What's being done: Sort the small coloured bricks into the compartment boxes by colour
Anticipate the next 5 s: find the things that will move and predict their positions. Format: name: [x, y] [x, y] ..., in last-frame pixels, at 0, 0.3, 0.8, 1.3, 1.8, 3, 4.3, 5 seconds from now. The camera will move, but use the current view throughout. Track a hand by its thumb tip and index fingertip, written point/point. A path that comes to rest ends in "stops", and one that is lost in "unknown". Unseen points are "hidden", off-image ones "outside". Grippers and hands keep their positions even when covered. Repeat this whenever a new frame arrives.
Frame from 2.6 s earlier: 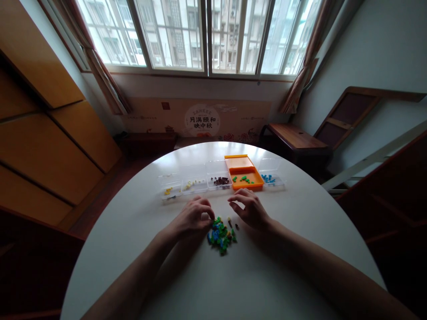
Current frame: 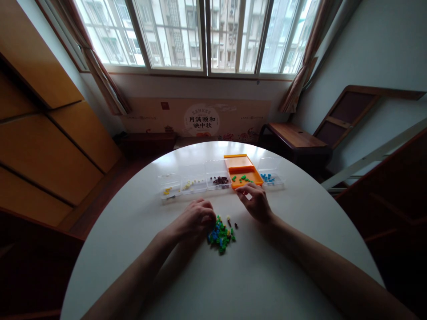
small green brick: hidden [215, 218] [219, 212] [251, 178] hidden hidden hidden hidden
small green brick: hidden hidden hidden hidden [220, 218] [222, 209] hidden hidden
small green brick: hidden hidden hidden hidden hidden hidden [220, 217] [224, 209]
left hand: [211, 221]/[214, 226] [216, 217]/[215, 220] [220, 211]/[218, 214] [219, 207]/[218, 211] [217, 218]/[220, 218] [221, 206]/[221, 209] [216, 217]/[222, 217] [220, 207]/[219, 211]
right hand: [238, 191]/[236, 194] [230, 202]/[228, 202] [222, 213]/[222, 216] [252, 175]/[250, 177] [251, 180]/[249, 181] [221, 211]/[226, 211] [246, 183]/[243, 184] [225, 210]/[225, 209]

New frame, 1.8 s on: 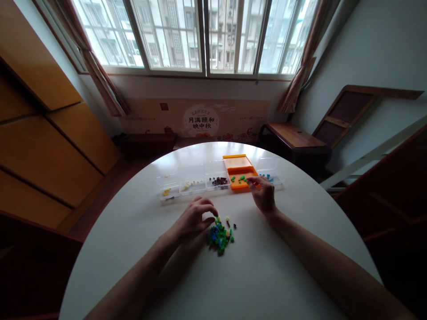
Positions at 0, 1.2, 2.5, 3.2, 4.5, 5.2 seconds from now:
small green brick: [218, 219] [220, 210] hidden hidden hidden hidden
small green brick: hidden hidden [218, 218] [222, 210] [244, 182] hidden
left hand: [215, 219]/[217, 219] [219, 207]/[219, 210] [214, 218]/[220, 218] [218, 208]/[217, 212] [219, 218]/[225, 216] [215, 215]/[218, 217]
right hand: [249, 180]/[246, 182] [219, 212]/[224, 212] [244, 184]/[241, 185] [222, 211]/[223, 210] [245, 183]/[242, 183] [230, 210]/[226, 210]

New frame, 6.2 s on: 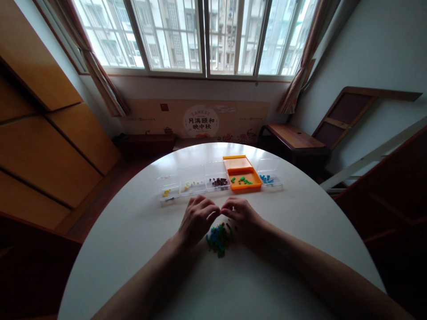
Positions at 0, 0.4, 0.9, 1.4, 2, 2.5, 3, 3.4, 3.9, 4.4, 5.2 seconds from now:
small white brick: [220, 212] [189, 188] hidden hidden hidden hidden hidden hidden hidden hidden hidden
small white brick: hidden hidden hidden [221, 223] [223, 212] [212, 202] [188, 185] hidden hidden hidden hidden
small green brick: hidden hidden hidden hidden hidden hidden hidden [220, 226] [224, 213] [254, 176] hidden
left hand: [220, 211]/[219, 214] [187, 187]/[186, 189] [190, 188]/[190, 189] [205, 197]/[206, 198] [221, 215]/[222, 213] [212, 202]/[212, 204] [187, 186]/[189, 185] [211, 206]/[212, 209] [214, 208]/[215, 211] [214, 210]/[216, 213] [212, 228]/[215, 232]
right hand: [221, 211]/[223, 214] [222, 212]/[220, 213] [229, 218]/[220, 218] [223, 225]/[221, 224] [222, 212]/[223, 212] [221, 210]/[221, 204] [222, 213]/[220, 210] [225, 229]/[219, 229] [226, 213]/[225, 213] [253, 177]/[253, 175] [238, 195]/[235, 196]

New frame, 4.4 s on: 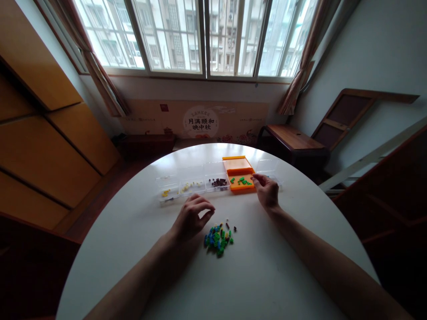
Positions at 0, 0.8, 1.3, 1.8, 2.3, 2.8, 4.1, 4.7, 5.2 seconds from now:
small green brick: hidden hidden hidden [213, 227] [220, 213] [242, 183] hidden hidden hidden
small blue brick: hidden hidden hidden hidden hidden hidden hidden [220, 227] [222, 217]
left hand: [213, 210]/[214, 213] [211, 228]/[213, 232] [215, 229]/[212, 230] [213, 227]/[213, 230] [220, 213]/[219, 215] [221, 216]/[218, 219] [219, 226]/[221, 229] [219, 228]/[219, 230] [221, 215]/[220, 219]
right hand: [252, 178]/[252, 176] [237, 195]/[234, 197] [230, 207]/[226, 207] [228, 209]/[224, 211] [221, 215]/[219, 218] [244, 183]/[241, 183] [243, 188]/[241, 189] [237, 195]/[236, 197] [227, 210]/[225, 211]

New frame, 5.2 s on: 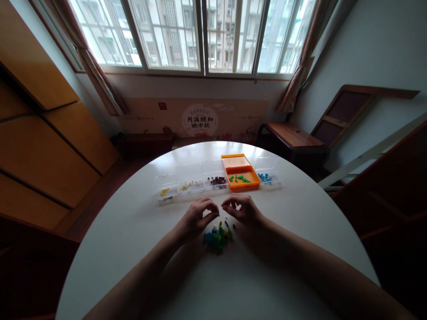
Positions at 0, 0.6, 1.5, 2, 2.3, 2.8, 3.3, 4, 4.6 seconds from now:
small blue brick: [219, 214] [219, 213] [272, 169] hidden hidden hidden hidden hidden hidden
small blue brick: hidden hidden hidden [214, 231] [213, 231] [220, 211] [222, 211] [269, 169] hidden
left hand: [218, 213]/[217, 217] [220, 212]/[217, 212] [215, 215]/[216, 217] [207, 229]/[215, 232] [210, 227]/[213, 232] [219, 212]/[218, 214] [222, 215]/[217, 215] [215, 216]/[216, 218] [205, 233]/[210, 236]
right hand: [224, 207]/[223, 208] [220, 215]/[219, 214] [274, 169]/[272, 167] [262, 173]/[259, 171] [252, 178]/[249, 177] [222, 215]/[219, 215] [225, 212]/[222, 213] [269, 170]/[267, 168] [253, 177]/[251, 176]

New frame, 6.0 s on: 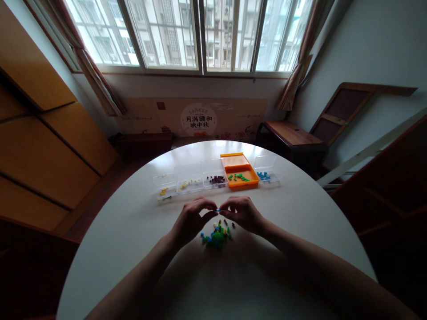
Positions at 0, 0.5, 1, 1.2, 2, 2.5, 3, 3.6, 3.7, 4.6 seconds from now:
small blue brick: [219, 212] [265, 171] hidden hidden hidden hidden hidden hidden hidden hidden
small blue brick: [216, 212] [216, 212] [215, 207] [217, 206] [220, 209] [225, 200] [238, 185] [265, 170] hidden hidden
small blue brick: [202, 235] [202, 235] [202, 235] [202, 235] [202, 235] [202, 235] [202, 235] [202, 235] [202, 235] [216, 211]
left hand: [219, 211]/[216, 211] [218, 213]/[213, 213] [215, 209]/[212, 207] [216, 210]/[216, 204] [213, 205]/[213, 193] [205, 211]/[205, 211] [207, 223]/[203, 224] [198, 231]/[202, 230] [198, 237]/[203, 232] [216, 210]/[213, 213]
right hand: [220, 213]/[220, 214] [266, 170]/[265, 170] [230, 196]/[227, 195] [220, 209]/[217, 208] [226, 201]/[224, 201] [228, 201]/[222, 200] [239, 187]/[236, 191] [266, 169]/[265, 168] [263, 171]/[262, 169] [219, 216]/[217, 214]

